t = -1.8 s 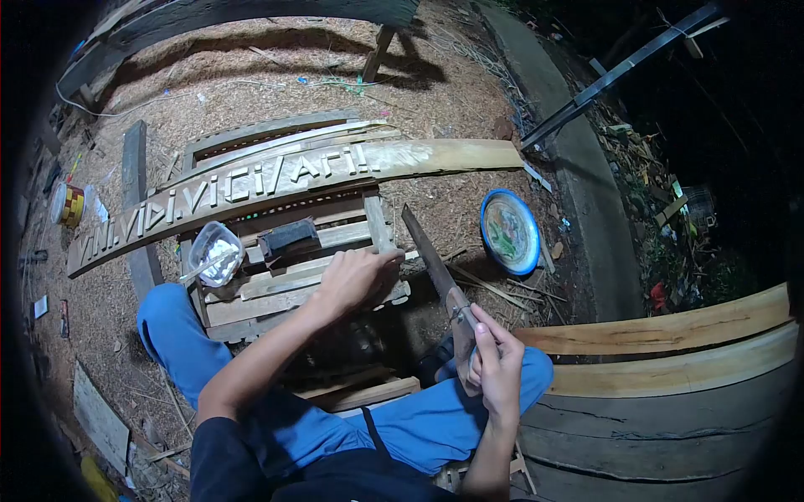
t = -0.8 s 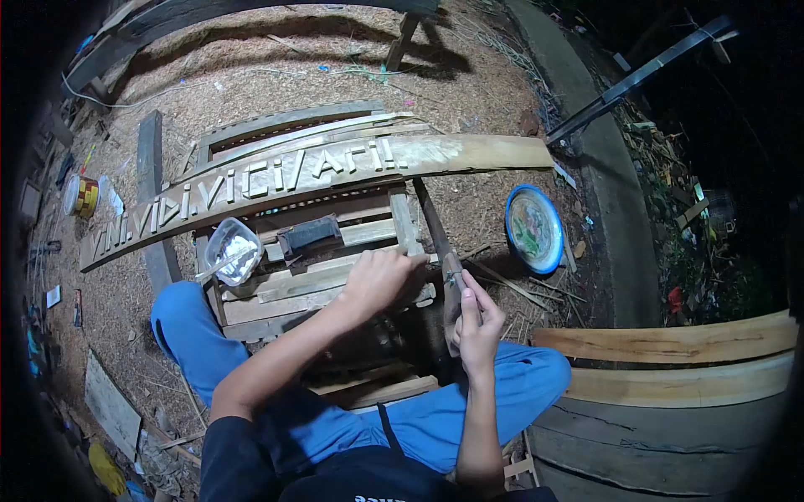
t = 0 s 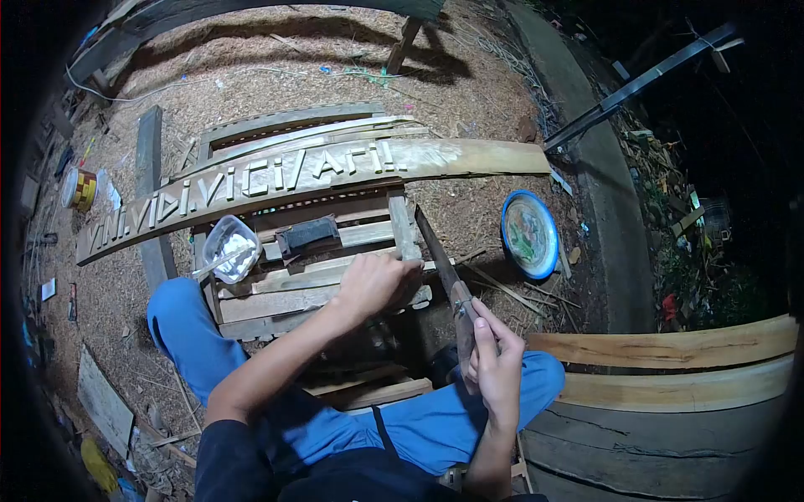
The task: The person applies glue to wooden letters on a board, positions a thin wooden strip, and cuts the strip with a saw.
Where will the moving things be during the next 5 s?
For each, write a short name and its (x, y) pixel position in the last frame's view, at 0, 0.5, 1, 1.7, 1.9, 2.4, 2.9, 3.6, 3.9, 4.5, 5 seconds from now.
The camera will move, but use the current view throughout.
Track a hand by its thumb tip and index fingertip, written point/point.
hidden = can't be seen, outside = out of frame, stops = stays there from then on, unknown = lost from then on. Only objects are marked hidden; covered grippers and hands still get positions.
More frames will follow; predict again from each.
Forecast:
hand saw with wooden handle: (455, 289) (459, 286) (456, 282) (473, 299) (482, 303) (464, 284) (462, 288) (454, 282) (455, 286) (462, 294) (451, 280)
thin wooden strip: (339, 284) (341, 285) (342, 283) (343, 283) (345, 286) (342, 288) (350, 296) (344, 289) (345, 290) (351, 292) (348, 298)
left hand: (404, 274)/(416, 264) (401, 274)/(414, 259) (402, 275)/(412, 258) (401, 277)/(415, 258) (400, 278)/(417, 261) (399, 277)/(417, 259) (414, 296)/(423, 282) (419, 284)/(407, 273) stops
right hand: (478, 317)/(470, 300) (483, 310)/(474, 293) (477, 296)/(467, 281) (503, 324)/(490, 311) (514, 322)/(500, 307) (486, 293)/(476, 278) (481, 305)/(473, 289) (472, 301)/(468, 284) (476, 301)/(467, 286) (485, 321)/(476, 305) (466, 297)/(463, 281)

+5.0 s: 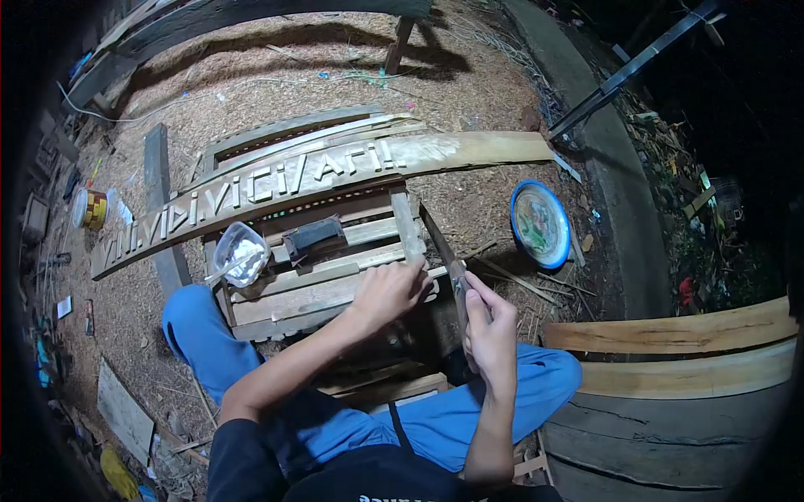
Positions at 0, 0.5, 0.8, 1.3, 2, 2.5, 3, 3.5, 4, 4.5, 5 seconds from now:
hand saw with wooden handle: (455, 271) (473, 268) (468, 268) (460, 276) (463, 274) (472, 275) (464, 275) (456, 283) (456, 288) (452, 283) (449, 275)
thin wooden strip: (356, 295) (348, 264) (347, 263) (345, 267) (350, 265) (354, 271) (352, 273) (346, 274) (350, 264) (349, 260) (347, 257)
left hand: (428, 278)/(414, 268) (409, 267)/(403, 252) (400, 260)/(401, 250) (413, 262)/(410, 246) (417, 259)/(417, 245) (417, 261)/(429, 242) (410, 263)/(426, 241) (398, 269)/(429, 246) (405, 266)/(435, 250) stops
right hand: (470, 287)/(466, 271) (491, 303)/(491, 282) (479, 303)/(481, 280) (470, 309)/(473, 285) (475, 313)/(479, 286) (482, 314)/(494, 285) (472, 320)/(479, 296) (466, 324)/(470, 301) (467, 326)/(471, 303) (464, 320)/(468, 295) (462, 312)/(462, 291)

